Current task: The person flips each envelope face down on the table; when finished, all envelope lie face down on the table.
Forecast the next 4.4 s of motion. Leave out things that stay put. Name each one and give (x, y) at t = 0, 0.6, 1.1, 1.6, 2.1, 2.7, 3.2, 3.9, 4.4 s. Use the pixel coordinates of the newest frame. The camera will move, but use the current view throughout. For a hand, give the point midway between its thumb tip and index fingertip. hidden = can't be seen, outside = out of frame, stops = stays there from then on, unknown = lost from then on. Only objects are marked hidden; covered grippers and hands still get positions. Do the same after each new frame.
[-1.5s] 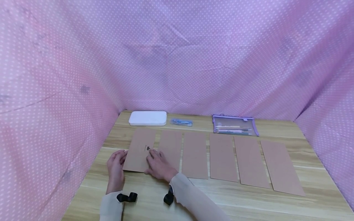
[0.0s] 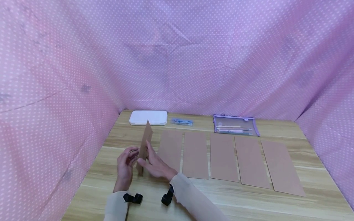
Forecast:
brown paper envelope: (145, 146) (150, 147) (151, 147) (153, 146) (154, 145) (148, 145) (143, 146) (143, 150) (142, 150)
left hand: (131, 150) (139, 152) (141, 153) (135, 154) (140, 158) (134, 159) (127, 159) (124, 162) (120, 159)
right hand: (140, 149) (143, 147) (150, 150) (155, 150) (156, 148) (157, 149) (150, 158) (147, 164) (144, 164)

